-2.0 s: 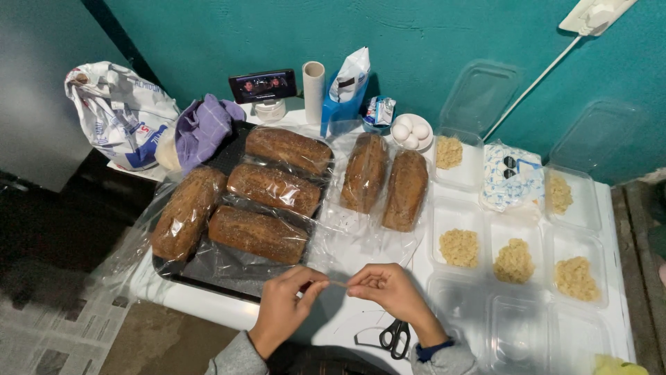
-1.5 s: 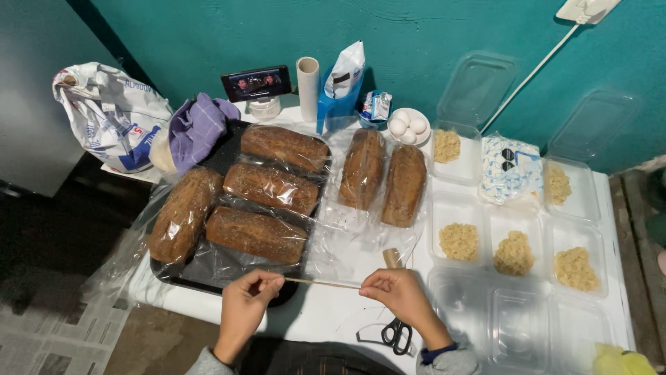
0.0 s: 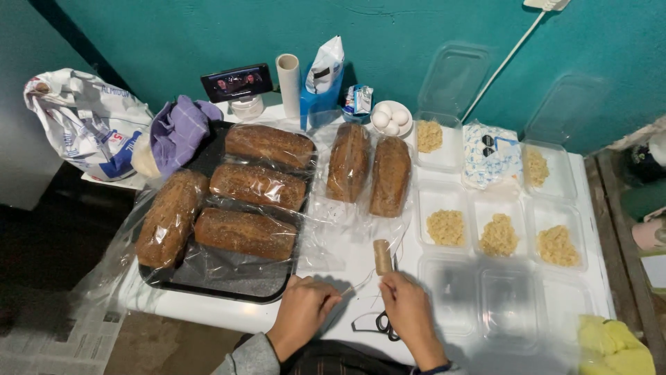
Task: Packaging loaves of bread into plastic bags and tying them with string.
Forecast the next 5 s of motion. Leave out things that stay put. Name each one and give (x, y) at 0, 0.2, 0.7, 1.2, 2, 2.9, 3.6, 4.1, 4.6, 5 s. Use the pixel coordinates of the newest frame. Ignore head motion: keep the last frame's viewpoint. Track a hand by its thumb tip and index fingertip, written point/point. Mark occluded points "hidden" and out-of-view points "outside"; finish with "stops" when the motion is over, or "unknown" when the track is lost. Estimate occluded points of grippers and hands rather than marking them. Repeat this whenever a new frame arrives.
black-handled scissors: (386, 323) (395, 301) (409, 366) (355, 315) (357, 290) (360, 303) stops
bunch of twine strands: (354, 288) (353, 288) (341, 292) (336, 299) (315, 290) (320, 279) (338, 272) (341, 270) (332, 275) (328, 279)
left hand: (341, 301)/(336, 300) (333, 304)/(329, 303) (327, 305)/(324, 303) (327, 310)/(327, 308) (311, 301)/(307, 295) (319, 283)/(326, 282) (332, 273)/(335, 269) (336, 274)/(336, 273) (318, 273)/(320, 270) (313, 279)/(311, 276)
right hand: (374, 291)/(376, 285) (388, 316)/(403, 316) outside (370, 323)/(369, 340) (367, 309)/(368, 301) (344, 258)/(344, 251) (343, 275)/(341, 274) (344, 275)/(349, 266) (346, 284)/(345, 281) (347, 286)/(347, 284)

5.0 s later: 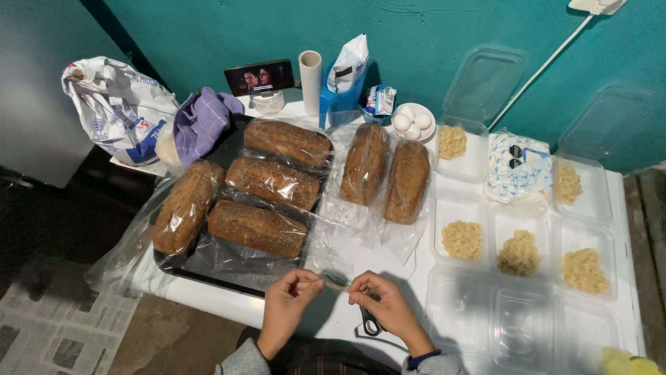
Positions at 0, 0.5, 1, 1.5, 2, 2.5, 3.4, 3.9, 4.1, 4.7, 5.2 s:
black-handled scissors: (367, 317) (367, 317) (367, 317) (367, 317) (372, 330) (364, 333) (412, 333) (412, 313) stops
spool of brown twine: (378, 311) (378, 311) (378, 311) (378, 311) (378, 311) (378, 311) (378, 311) (413, 293) (409, 288) (403, 286) (403, 286)
bunch of twine strands: (335, 284) (315, 286) (330, 296) (347, 292) (343, 291) (339, 296) (369, 303) (391, 282) (386, 278) (380, 288) (377, 292)
single piece of twine: hidden hidden hidden hidden hidden hidden hidden hidden hidden (454, 259) (427, 269)
left hand: (319, 283)/(318, 280) (278, 287)/(276, 286) (308, 310)/(306, 280) (339, 298)/(335, 295) (334, 297)/(326, 296) (334, 300)/(326, 300) (371, 311)/(368, 306) (390, 284)/(387, 282) (384, 280)/(387, 281) (380, 283)/(383, 284) (379, 291)/(372, 252)
right hand: (353, 294)/(354, 292) (357, 291)/(358, 289) (348, 292)/(347, 290) (375, 300)/(383, 298) (387, 357)/(388, 346) (375, 341)/(373, 363) (399, 342)/(412, 342) (399, 316)/(415, 311) (406, 310)/(412, 305) (476, 249)/(469, 247) (441, 271)/(436, 266)

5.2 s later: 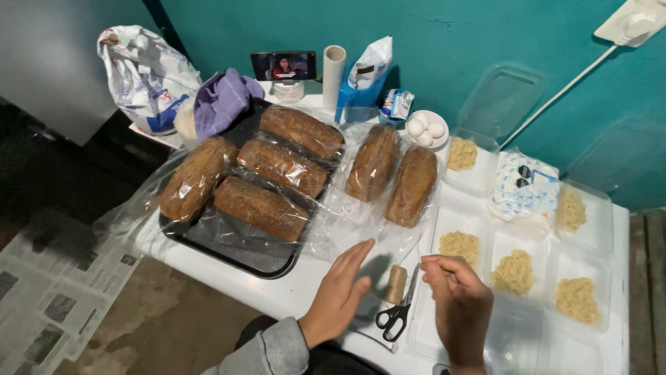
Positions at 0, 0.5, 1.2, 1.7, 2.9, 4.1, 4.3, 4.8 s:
single piece of twine: (418, 262) (369, 270) hidden hidden hidden hidden hidden hidden
bread loaf in clear plastic bag: (197, 179) (197, 179) (197, 179) (196, 180) (231, 219) (224, 227) (222, 228) (225, 233)
left hand: (369, 275)/(368, 240) (325, 273)/(330, 262) (202, 255)/(201, 253) (144, 201)/(132, 174) (173, 261)/(186, 253) (184, 271)/(194, 269) (183, 274)/(194, 274) (192, 303)/(190, 286)
right hand: (431, 266)/(428, 261) (389, 262)/(383, 261) (223, 241)/(224, 221) (236, 240)/(232, 243) (198, 268)/(205, 269) (187, 296)/(207, 275) (197, 279)/(208, 281) (172, 272)/(172, 277)

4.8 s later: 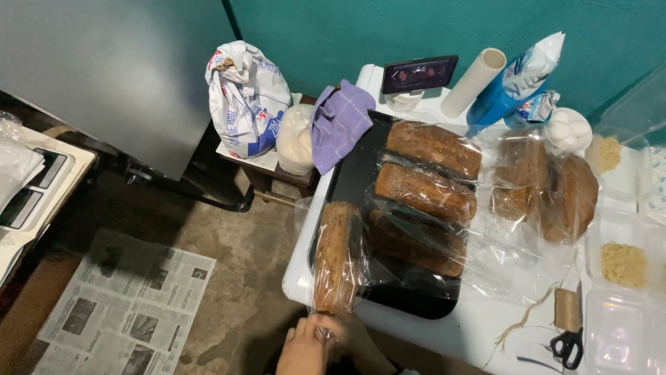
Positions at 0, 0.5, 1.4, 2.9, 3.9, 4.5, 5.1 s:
left hand: (333, 343)/(321, 322) (366, 255)/(320, 204) (307, 245)/(334, 250) (336, 314)/(341, 318) (314, 334)/(307, 320) (310, 345)/(317, 319) (302, 319)/(298, 311)
right hand: (318, 318)/(314, 320) (322, 322)/(323, 313) (318, 331)/(323, 322) (311, 334)/(320, 328) (315, 309)/(308, 315) (307, 320)/(303, 324) (310, 317)/(305, 310)

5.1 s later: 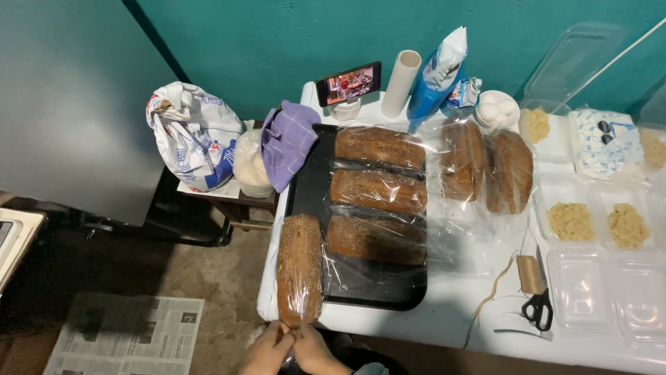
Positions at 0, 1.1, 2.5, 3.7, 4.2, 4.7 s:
bread loaf in clear plastic bag: (300, 270) (297, 256) (298, 255) stops
left hand: (289, 333)/(285, 327) (291, 315)/(285, 313) (285, 316)/(270, 321) (287, 319)/(285, 312) (293, 319)/(291, 315) (291, 318)/(292, 313)
right hand: (296, 330)/(290, 324) (320, 312)/(317, 314) (293, 305)/(291, 305) (298, 307)/(300, 294) (298, 305)/(308, 298) (299, 323)/(305, 323)

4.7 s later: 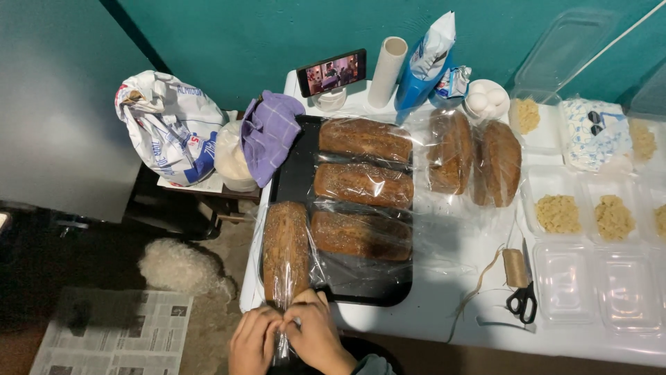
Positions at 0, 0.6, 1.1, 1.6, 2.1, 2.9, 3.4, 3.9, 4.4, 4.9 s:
left hand: (276, 319)/(276, 315) (281, 315)/(280, 312) (270, 312)/(272, 315) (251, 301)/(253, 305) (283, 318)/(281, 303) (280, 318)/(279, 308) (269, 321)/(268, 310) (272, 317)/(270, 310) (271, 325)/(271, 317) (259, 319)/(254, 317)
right hand: (284, 324)/(289, 325) (286, 307)/(286, 301) (305, 304)/(298, 310) (306, 307)/(309, 307) (283, 314)/(286, 314) (286, 315)/(292, 315) (283, 313)/(278, 310) (284, 320)/(288, 310) (285, 320)/(285, 313) (287, 319)/(285, 319)

